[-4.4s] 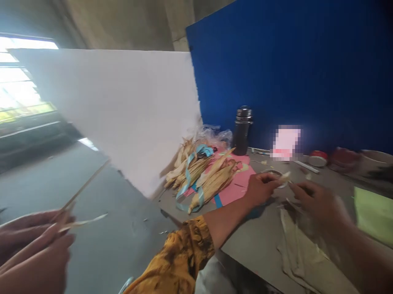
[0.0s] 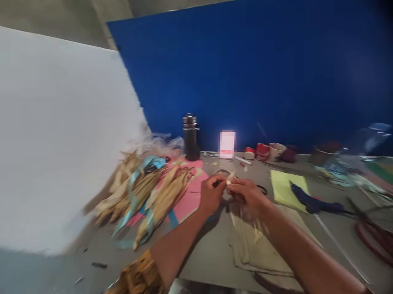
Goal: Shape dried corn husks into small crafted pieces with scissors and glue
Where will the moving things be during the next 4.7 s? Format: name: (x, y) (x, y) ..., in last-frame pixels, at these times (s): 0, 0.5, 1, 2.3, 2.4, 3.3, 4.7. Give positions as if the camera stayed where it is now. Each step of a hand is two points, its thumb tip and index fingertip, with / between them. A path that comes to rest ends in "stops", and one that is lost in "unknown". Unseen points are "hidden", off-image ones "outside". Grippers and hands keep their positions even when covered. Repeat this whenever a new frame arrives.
small folded corn husk piece: (230, 180) (229, 177) (231, 177) (238, 181) (239, 182) (233, 176) (232, 175)
left hand: (230, 182)/(231, 182) (228, 178)/(227, 181) (229, 178)/(229, 182) (238, 186)/(236, 188) (238, 187)/(237, 190) (235, 179)/(231, 182) (232, 180)/(231, 182)
right hand: (230, 186)/(232, 193) (231, 184)/(231, 190) (235, 181)/(234, 185) (238, 182)/(242, 187) (240, 185)/(244, 187) (232, 179)/(233, 182) (235, 180)/(232, 182)

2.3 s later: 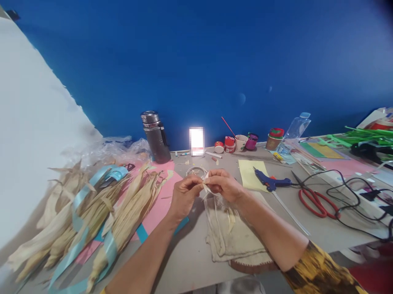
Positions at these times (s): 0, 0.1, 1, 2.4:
right hand: (205, 181)/(210, 185) (207, 183)/(212, 185) (200, 178)/(201, 181) (203, 179)/(201, 181)

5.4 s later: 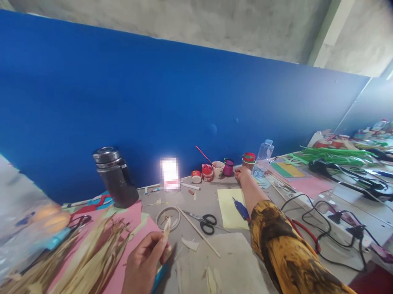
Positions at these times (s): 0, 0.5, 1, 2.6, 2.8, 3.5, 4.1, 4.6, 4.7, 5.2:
small folded corn husk piece: (167, 229) (167, 227) (171, 231) hidden (169, 228) (164, 230) (163, 241) (165, 243) (164, 244) (156, 230)

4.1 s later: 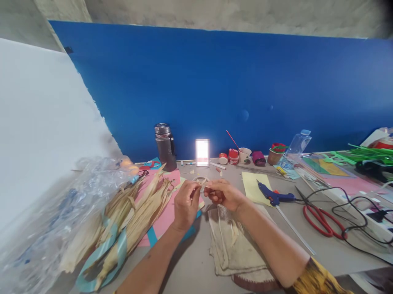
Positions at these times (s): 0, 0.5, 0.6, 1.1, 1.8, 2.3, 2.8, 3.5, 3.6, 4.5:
small folded corn husk piece: (203, 187) (204, 188) (204, 189) (198, 180) (203, 188) (200, 181) (202, 182) (198, 181) (198, 181) (201, 185)
right hand: (207, 185)/(207, 191) (206, 190)/(207, 194) (206, 191)/(207, 194) (206, 191)/(207, 193) (206, 193)/(207, 192) (205, 183)/(204, 187) (205, 186)/(205, 189) (205, 186)/(203, 187) (205, 186)/(204, 187) (202, 189)/(204, 194)

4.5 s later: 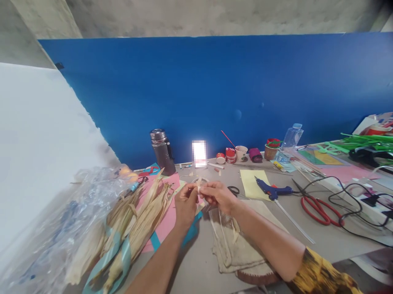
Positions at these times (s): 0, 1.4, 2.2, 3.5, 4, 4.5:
small folded corn husk piece: (199, 186) (203, 184) hidden (228, 189) stops
left hand: (199, 187)/(200, 190) (205, 188)/(201, 193) (255, 201)/(259, 204) (230, 192)/(225, 199) stops
right hand: (200, 190)/(203, 195) (279, 185)/(278, 186) (275, 181)/(275, 183) (257, 175)/(254, 174) stops

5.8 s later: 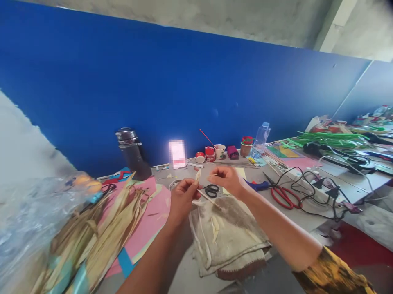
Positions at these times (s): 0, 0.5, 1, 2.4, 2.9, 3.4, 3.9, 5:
small folded corn husk piece: (198, 176) (194, 183) (199, 185) (206, 186) (206, 187) (207, 188) (205, 187) (188, 179)
blue hot glue gun: (258, 186) (258, 186) (252, 184) (229, 200) (231, 200) (234, 200) (253, 184) (250, 185)
left hand: (200, 181)/(198, 186) (196, 188)/(194, 195) (200, 190)/(198, 195) (209, 191)/(207, 197) (210, 192)/(207, 197) (210, 194)/(207, 199) (208, 192)/(204, 197) (192, 184)/(189, 187)
right hand: (207, 178)/(210, 179) (221, 197)/(217, 199) (249, 189)/(259, 195) (236, 211)/(242, 212) (237, 210)/(244, 210) (240, 209)/(246, 207) (252, 187)/(259, 191) (250, 201)/(252, 206)

